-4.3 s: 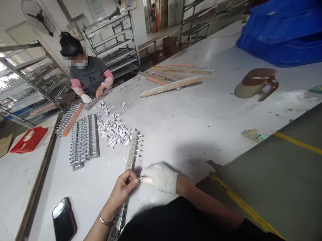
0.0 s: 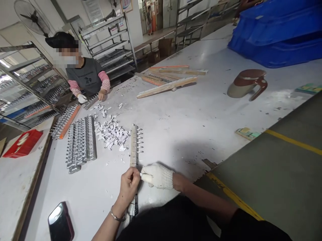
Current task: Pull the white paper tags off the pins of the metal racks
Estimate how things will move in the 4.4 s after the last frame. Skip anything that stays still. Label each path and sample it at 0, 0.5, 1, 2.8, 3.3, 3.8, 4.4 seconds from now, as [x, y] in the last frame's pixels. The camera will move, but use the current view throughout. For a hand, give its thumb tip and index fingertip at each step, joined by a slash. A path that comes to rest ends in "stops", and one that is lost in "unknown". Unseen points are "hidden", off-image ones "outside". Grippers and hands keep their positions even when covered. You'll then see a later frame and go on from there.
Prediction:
small white tag: [141, 175] [139, 157] hidden hidden hidden hidden hidden
left hand: [138, 172]/[137, 178] [136, 165]/[133, 163] [131, 159]/[129, 161] [136, 172]/[134, 169] [136, 170]/[133, 169] [121, 153]/[122, 154] [125, 164]/[130, 165]
right hand: [146, 180]/[148, 180] [142, 160]/[144, 162] [140, 160]/[140, 161] unknown

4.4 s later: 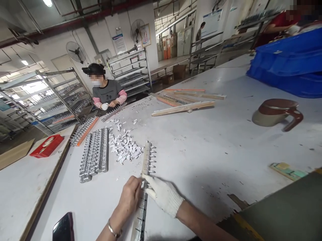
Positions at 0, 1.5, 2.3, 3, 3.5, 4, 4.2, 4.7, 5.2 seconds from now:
long metal pin rack: [143, 189] [143, 189] [143, 183] [142, 179] [144, 176] stops
small white tag: [142, 183] [151, 203] [149, 180] hidden hidden hidden hidden hidden hidden
small white tag: hidden hidden hidden hidden [144, 188] [150, 201] [149, 200] [149, 183] hidden
left hand: [138, 181]/[142, 183] [146, 197]/[145, 198] [145, 188]/[141, 184] [131, 165]/[132, 161] [141, 187]/[139, 191] [148, 200]/[147, 205] [145, 194]/[145, 196] [143, 191]/[139, 187] [136, 174]/[133, 177]
right hand: [149, 188]/[145, 180] [153, 208]/[156, 209] [151, 187]/[151, 189] [150, 183]/[147, 178] [149, 190]/[145, 189] unknown

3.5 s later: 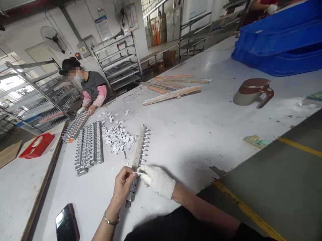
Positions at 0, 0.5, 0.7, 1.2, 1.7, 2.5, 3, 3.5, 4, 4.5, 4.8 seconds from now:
small white tag: [137, 173] [143, 183] [143, 183] [143, 169] hidden hidden hidden hidden hidden hidden hidden
small white tag: hidden hidden hidden hidden [125, 158] [142, 189] [143, 190] [143, 175] hidden hidden hidden
left hand: [135, 173]/[133, 177] [142, 182]/[141, 187] [139, 179]/[140, 180] [138, 176]/[134, 173] [130, 162]/[128, 165] [139, 187]/[137, 193] [141, 190]/[142, 195] [137, 182]/[134, 180] [138, 183]/[135, 180] [137, 183]/[135, 181] [131, 172]/[129, 170]

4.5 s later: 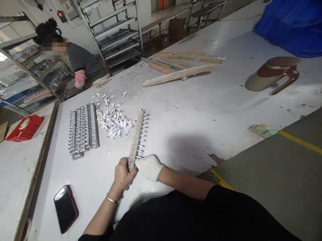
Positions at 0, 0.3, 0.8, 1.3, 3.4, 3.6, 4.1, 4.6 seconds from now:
long metal pin rack: [135, 147] [136, 146] [136, 142] stops
left hand: [133, 167]/[131, 165] [127, 157]/[125, 155] [113, 137]/[112, 139] [128, 154]/[125, 152] [137, 162]/[133, 159] [137, 163]/[134, 161] [112, 138]/[113, 137] [131, 164]/[130, 167]
right hand: [142, 168]/[140, 167] [141, 159]/[141, 157] [145, 157]/[140, 149] [135, 164]/[131, 152] unknown

